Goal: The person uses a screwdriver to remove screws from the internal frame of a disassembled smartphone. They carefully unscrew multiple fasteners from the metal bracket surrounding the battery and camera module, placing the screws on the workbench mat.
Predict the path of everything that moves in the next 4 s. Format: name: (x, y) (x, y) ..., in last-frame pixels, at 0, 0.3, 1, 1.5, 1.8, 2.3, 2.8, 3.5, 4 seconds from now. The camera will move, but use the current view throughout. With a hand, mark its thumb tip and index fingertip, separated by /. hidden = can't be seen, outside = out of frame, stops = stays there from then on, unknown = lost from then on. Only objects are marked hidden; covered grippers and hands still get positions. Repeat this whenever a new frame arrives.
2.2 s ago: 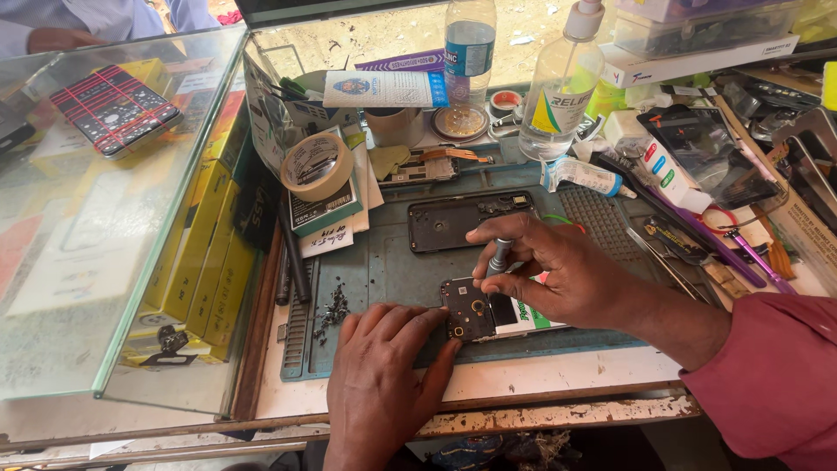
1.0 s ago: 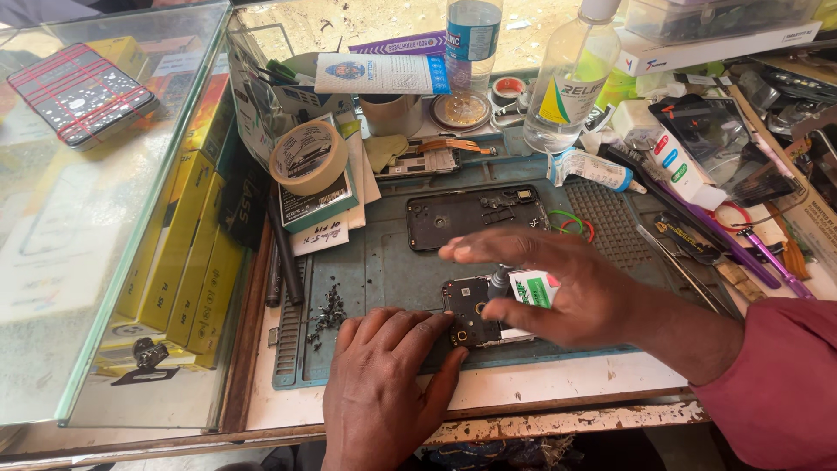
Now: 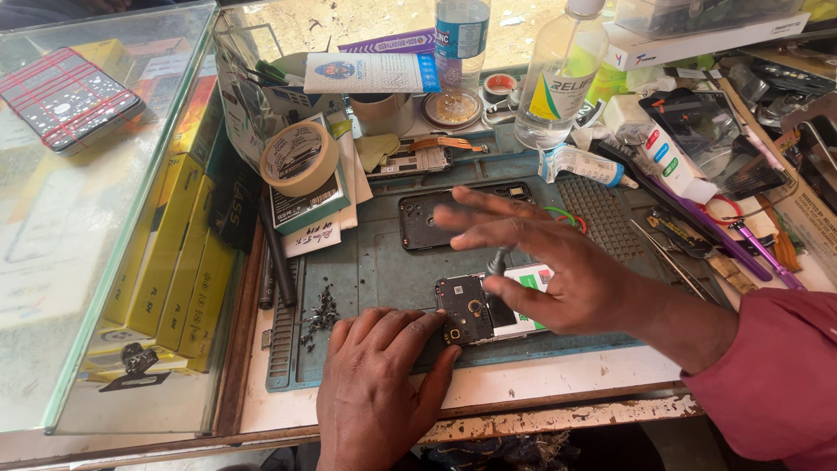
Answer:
grey precision screwdriver: (496, 267) (494, 270) (495, 269) (494, 269) (498, 267) (549, 181) (558, 160) (548, 175) (496, 298)
right hand: (489, 285)/(455, 243) (518, 272)/(459, 249) (513, 283)/(462, 242) (508, 297)/(468, 241) (503, 288)/(469, 215) (549, 192)/(542, 155) (538, 180)/(558, 134) (537, 196)/(545, 166) (495, 336)/(470, 277)

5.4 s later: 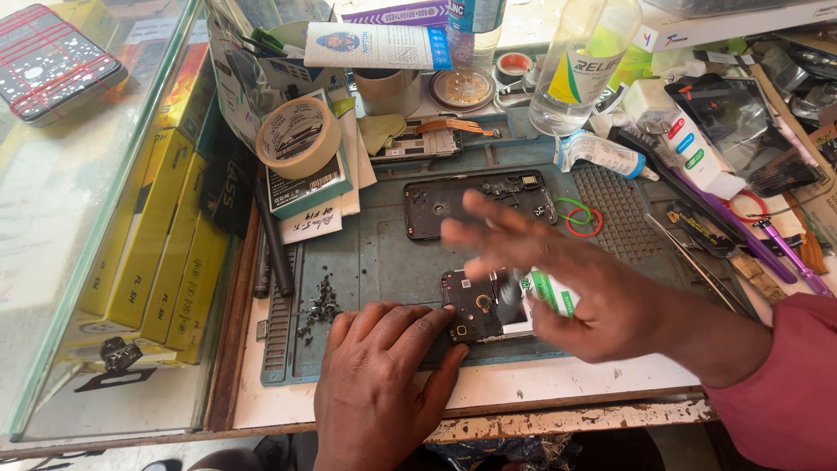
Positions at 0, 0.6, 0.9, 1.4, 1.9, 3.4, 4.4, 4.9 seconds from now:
grey precision screwdriver: (510, 290) (515, 293) (514, 288) (516, 295) (517, 294) (517, 284) (544, 229) (564, 146)
left hand: (459, 351)/(446, 310) (459, 351)/(445, 313) (459, 350)/(444, 311) (460, 350)/(445, 310) (459, 349)/(442, 311) (436, 344)/(434, 312) stops
right hand: (521, 300)/(463, 271) (515, 320)/(485, 277) (531, 295)/(474, 269) (538, 298)/(479, 276) (534, 325)/(493, 273) (517, 313)/(488, 254) (542, 257)/(522, 215) (554, 152)/(558, 140)

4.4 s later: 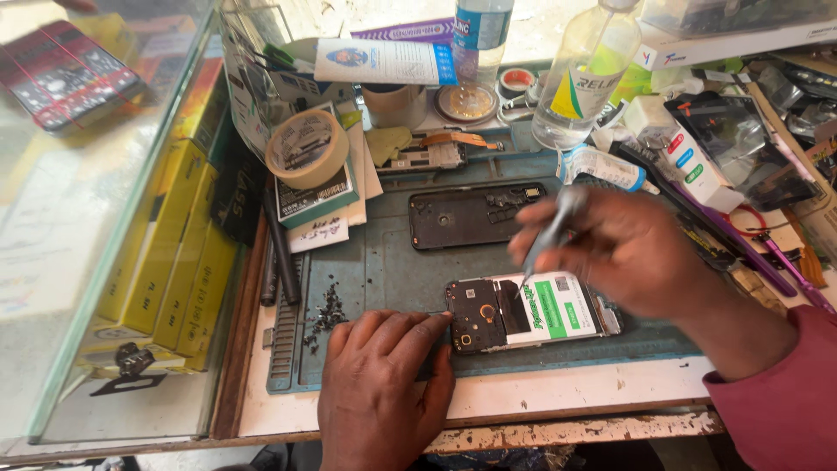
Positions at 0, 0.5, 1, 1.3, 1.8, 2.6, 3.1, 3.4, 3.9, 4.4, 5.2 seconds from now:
grey precision screwdriver: (549, 235) (568, 154) (532, 201) (476, 252) (476, 272) (474, 281) (474, 270) (471, 273) (475, 276) (478, 280) (473, 275)
right hand: (547, 262)/(528, 221) (559, 160)/(563, 148) (523, 230)/(520, 207) (474, 286)/(451, 213) (470, 303)/(451, 242) (481, 303)/(443, 263) (465, 297)/(433, 255) (481, 289)/(431, 248) (493, 281)/(436, 246) (505, 281)/(449, 268) (498, 293)/(440, 258)

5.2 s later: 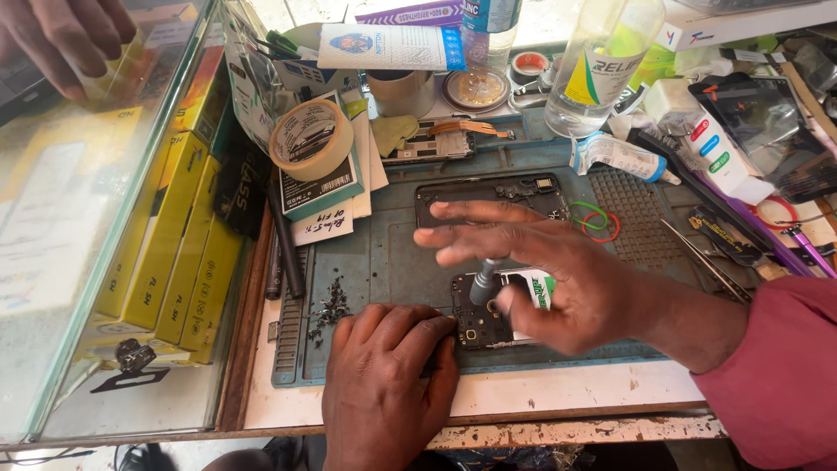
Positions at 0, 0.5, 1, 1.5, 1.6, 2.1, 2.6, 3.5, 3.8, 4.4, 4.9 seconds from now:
grey precision screwdriver: (483, 280) (481, 274) (490, 264) (555, 164) (559, 160) (570, 152) (491, 218) (471, 241) stops
right hand: (509, 299)/(448, 263) (492, 301)/(451, 249) (500, 290)/(467, 186) (551, 186)/(553, 163) (554, 172)/(558, 151) (561, 161)/(573, 149) (484, 243)/(488, 182) (462, 270)/(447, 208) (461, 273)/(431, 222) (485, 260)/(437, 216) (487, 257)/(432, 215)

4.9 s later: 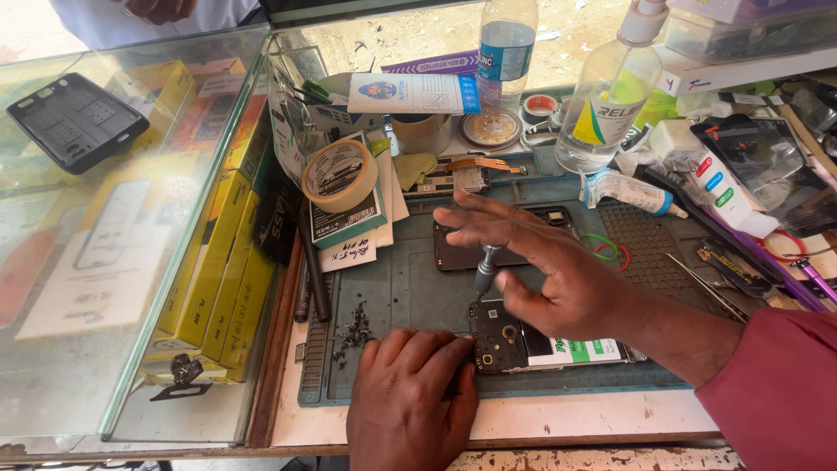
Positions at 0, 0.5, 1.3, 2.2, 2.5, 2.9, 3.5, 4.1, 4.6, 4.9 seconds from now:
grey precision screwdriver: (485, 270) (486, 272) (485, 266) (483, 264) (484, 270) (486, 268) (483, 267) (559, 190) (579, 180) (564, 195)
right hand: (501, 282)/(450, 242) (507, 281)/(453, 248) (481, 293)/(452, 242) (480, 294)/(455, 220) (510, 289)/(455, 249) (484, 288)/(453, 245) (478, 295)/(453, 212) (554, 210)/(544, 186) (573, 194)/(574, 182) (543, 220)/(550, 202)

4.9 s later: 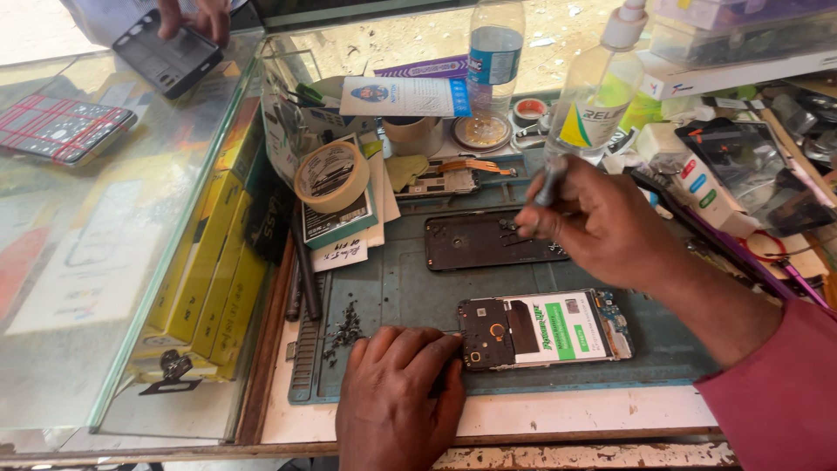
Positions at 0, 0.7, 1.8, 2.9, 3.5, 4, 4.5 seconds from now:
grey precision screwdriver: (545, 194) (462, 281) (468, 268) (461, 282) stops
right hand: (526, 218)/(532, 201) (461, 309)/(442, 245) (463, 291)/(441, 245) (487, 285)/(424, 259) (474, 301)/(436, 237) (488, 292)/(440, 236) (487, 291)/(433, 243)

